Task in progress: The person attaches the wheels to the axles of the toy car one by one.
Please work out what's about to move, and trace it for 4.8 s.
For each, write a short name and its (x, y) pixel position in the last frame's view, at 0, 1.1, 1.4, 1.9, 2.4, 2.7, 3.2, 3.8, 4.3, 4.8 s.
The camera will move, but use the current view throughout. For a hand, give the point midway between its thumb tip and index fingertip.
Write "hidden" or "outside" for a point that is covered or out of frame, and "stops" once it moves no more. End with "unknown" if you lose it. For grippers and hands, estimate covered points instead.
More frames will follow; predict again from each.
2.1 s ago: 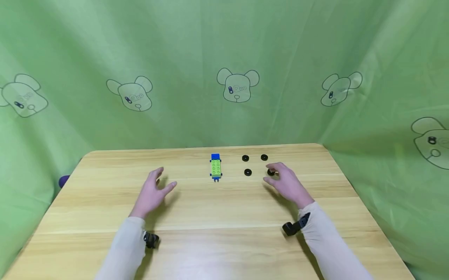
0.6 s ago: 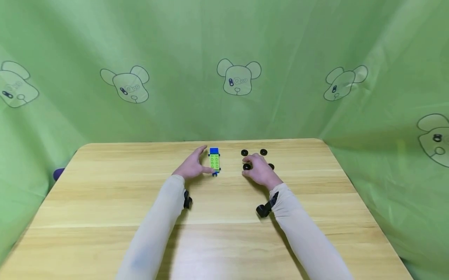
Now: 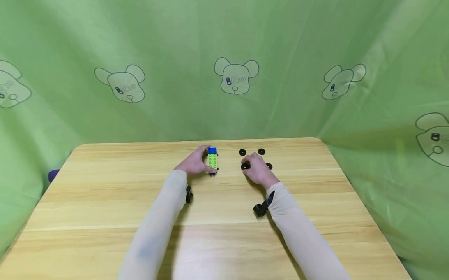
black toy wheel: (246, 165) (246, 165) (246, 164) (246, 162) (240, 161) (234, 164) (225, 168) (222, 173) stops
left hand: (224, 157) (225, 159) (225, 160) (223, 161) (224, 162) (224, 162) (222, 165) (224, 166) (224, 166) (224, 162)
right hand: (253, 166) (254, 165) (254, 164) (254, 161) (249, 160) (242, 163) (235, 169) (231, 175) (231, 176) (228, 177)

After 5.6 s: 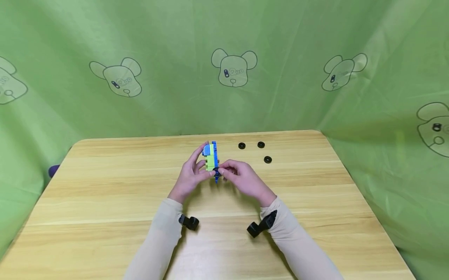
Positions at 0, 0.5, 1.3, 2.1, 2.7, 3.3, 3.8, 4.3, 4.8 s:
green and blue toy car: (212, 159) (213, 160) (214, 161) (213, 164) (213, 167) (213, 167) stops
black toy wheel: (217, 172) (218, 173) (218, 173) (217, 177) (217, 178) (218, 180) stops
black toy wheel: (268, 159) (268, 159) (268, 159) (268, 159) (268, 159) (268, 159) (267, 159) (266, 155) (259, 153)
right hand: (229, 170) (231, 171) (231, 171) (256, 162) (278, 155) (277, 157) (277, 158) (276, 155) (270, 153)

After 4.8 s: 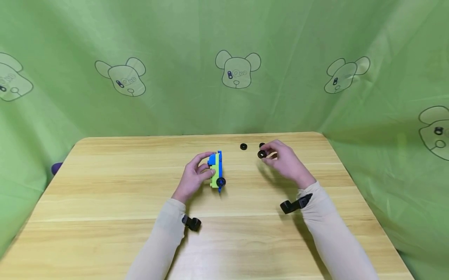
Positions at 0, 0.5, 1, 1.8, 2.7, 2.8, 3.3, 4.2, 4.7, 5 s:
black toy wheel: (262, 154) (257, 154) (248, 157) (238, 160) (229, 162) (227, 163) (224, 164) stops
right hand: (272, 154) (266, 155) (258, 157) (248, 160) (239, 163) (237, 163) (234, 164) (231, 164) (234, 160) (233, 161)

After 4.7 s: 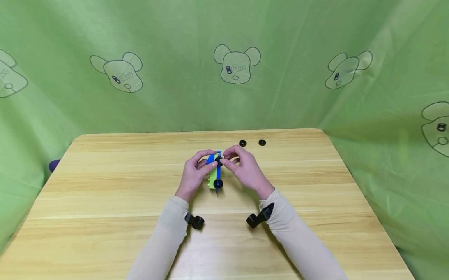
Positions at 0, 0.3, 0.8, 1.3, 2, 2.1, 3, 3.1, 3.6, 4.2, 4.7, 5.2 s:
green and blue toy car: (214, 170) (215, 170) (216, 170) (216, 170) (216, 169) (216, 169) (214, 162) (214, 161) (212, 160) (214, 158) (215, 161) (217, 162)
black toy wheel: (218, 184) (219, 184) (219, 183) (219, 183) (219, 182) (219, 182) (221, 172) (221, 170) (221, 167) (224, 161) (226, 158) (228, 156)
black toy wheel: (219, 161) (219, 160) (220, 160) (220, 161) (221, 159) (220, 158) (217, 149) (216, 149) (214, 147) (213, 145) (212, 149) hidden
left hand: (227, 157) (227, 157) (228, 157) (228, 157) (227, 160) (227, 160) (222, 152) (221, 152) (219, 150) (217, 148) (222, 153) (227, 162)
right hand: (233, 158) (232, 158) (233, 159) (232, 159) (233, 157) (233, 157) (231, 171) (230, 171) (230, 169) (233, 164) (238, 161) (241, 158)

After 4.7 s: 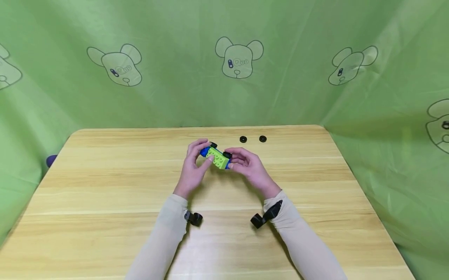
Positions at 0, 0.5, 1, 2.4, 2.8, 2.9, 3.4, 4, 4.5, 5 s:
green and blue toy car: (216, 158) (218, 159) (217, 160) (217, 168) stops
black toy wheel: (213, 145) hidden hidden (224, 176) stops
left hand: (223, 149) (228, 159) (227, 160) stops
right hand: (239, 158) (242, 155) (244, 153) (235, 158) (234, 158) (235, 157) (254, 141) stops

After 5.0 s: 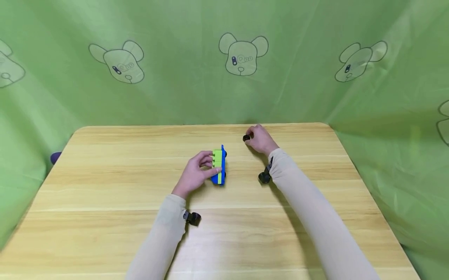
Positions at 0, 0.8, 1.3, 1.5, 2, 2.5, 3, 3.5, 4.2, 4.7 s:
black toy wheel: (246, 138) (250, 139) (251, 142) (251, 144) (250, 146) (245, 150) (236, 155) (230, 159) (227, 161) (225, 160)
right hand: (256, 139) (260, 140) (261, 142) (261, 144) (261, 147) (255, 151) (246, 155) (240, 159) (237, 161) (235, 160)

